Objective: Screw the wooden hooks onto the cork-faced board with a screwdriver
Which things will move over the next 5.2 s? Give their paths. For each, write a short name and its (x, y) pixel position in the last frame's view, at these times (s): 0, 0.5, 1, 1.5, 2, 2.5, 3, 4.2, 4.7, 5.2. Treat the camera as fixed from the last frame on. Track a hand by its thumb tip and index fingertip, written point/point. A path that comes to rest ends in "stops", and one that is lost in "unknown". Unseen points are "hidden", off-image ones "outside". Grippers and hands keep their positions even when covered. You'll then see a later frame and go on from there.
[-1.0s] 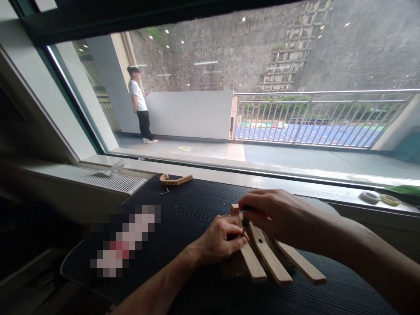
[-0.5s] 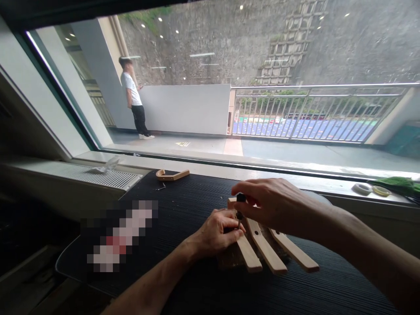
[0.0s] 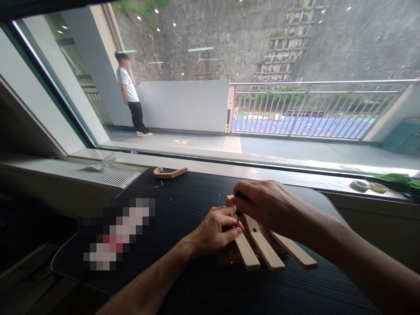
right hand: (235, 199)/(244, 204) (244, 199)/(250, 209) (247, 201)/(243, 205) (239, 203)/(248, 208) (237, 198)/(247, 206) (244, 200)/(244, 208) (245, 202)/(241, 197) (236, 198)/(221, 191) (240, 197)/(225, 187) (242, 198)/(231, 190)

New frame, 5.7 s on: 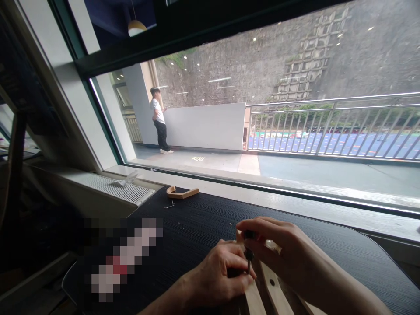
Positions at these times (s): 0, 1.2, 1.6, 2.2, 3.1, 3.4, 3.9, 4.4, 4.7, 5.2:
right hand: (249, 242)/(235, 232) (250, 241)/(233, 234) (252, 240)/(235, 224) (252, 240)/(236, 222) (253, 238)/(238, 229) (249, 239)/(237, 220) (247, 238)/(236, 229) (247, 241)/(235, 235) (251, 243)/(234, 225) (251, 243)/(238, 227)

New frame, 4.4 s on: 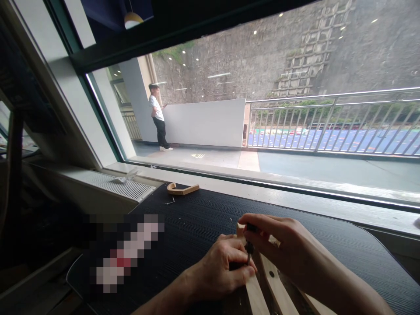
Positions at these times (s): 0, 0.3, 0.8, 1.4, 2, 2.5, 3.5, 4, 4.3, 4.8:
right hand: (248, 235)/(236, 230) (252, 237)/(235, 220) (251, 237)/(238, 222) (252, 233)/(242, 221) (250, 233)/(240, 222) (252, 233)/(239, 224) (253, 237)/(236, 229) (251, 235)/(244, 226) (258, 238)/(241, 232) (260, 235)/(249, 230)

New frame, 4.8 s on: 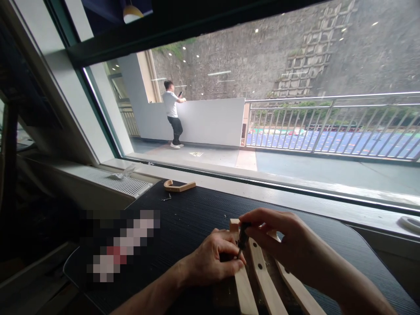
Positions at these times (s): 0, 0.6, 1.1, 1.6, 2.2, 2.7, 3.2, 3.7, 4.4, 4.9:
small black-handled screwdriver: (243, 237) (244, 233) (238, 244) (239, 242) (238, 241) (240, 239) (240, 236) (238, 240) (240, 240) (240, 245)
right hand: (249, 228)/(239, 224) (246, 221)/(241, 220) (237, 236)/(225, 241) (242, 235)/(225, 225) (247, 231)/(227, 226) (245, 229)/(229, 220) (244, 230)/(234, 222) (243, 232)/(230, 226) (239, 228)/(231, 226) (238, 232)/(231, 237)

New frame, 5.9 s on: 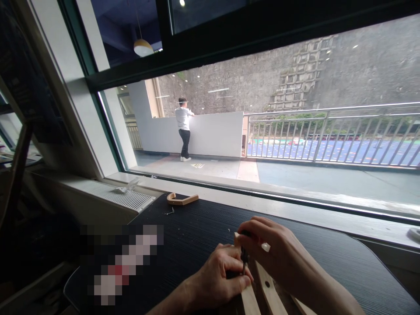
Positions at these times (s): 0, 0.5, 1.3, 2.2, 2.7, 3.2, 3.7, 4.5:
left hand: (251, 282)/(254, 287) (250, 280)/(253, 286) (248, 286)/(248, 284) (244, 300)/(245, 288) (243, 286)/(248, 285) (247, 285)/(252, 288) stops
right hand: (241, 238)/(238, 239) (242, 241)/(237, 237) (248, 245)/(237, 237) (248, 240)/(237, 234) (251, 240)/(244, 238) (244, 235)/(230, 226) (246, 242)/(241, 237) (246, 242)/(234, 233)

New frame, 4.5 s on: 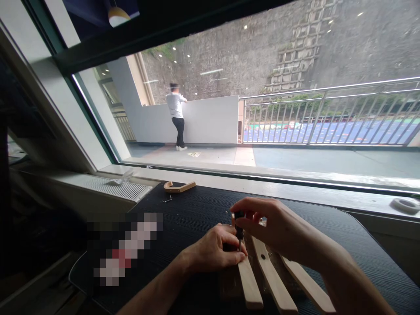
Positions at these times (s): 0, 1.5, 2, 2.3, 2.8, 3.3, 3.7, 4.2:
small black-handled screwdriver: (240, 228) (242, 229) (251, 229) (240, 233) (245, 232) (249, 231) (249, 231) (245, 234)
left hand: (245, 258)/(249, 260) (242, 280)/(250, 258) (246, 258)/(252, 261) (246, 259)/(249, 263) (242, 257)/(245, 262) (250, 258)/(249, 261) (250, 256)/(247, 266) (250, 257)/(244, 267)
right hand: (242, 222)/(230, 214) (245, 224)/(231, 219) (255, 223)/(241, 218) (242, 228)/(224, 221) (250, 231)/(239, 232) (253, 230)/(242, 229) (248, 229)/(233, 220) (242, 228)/(226, 220)

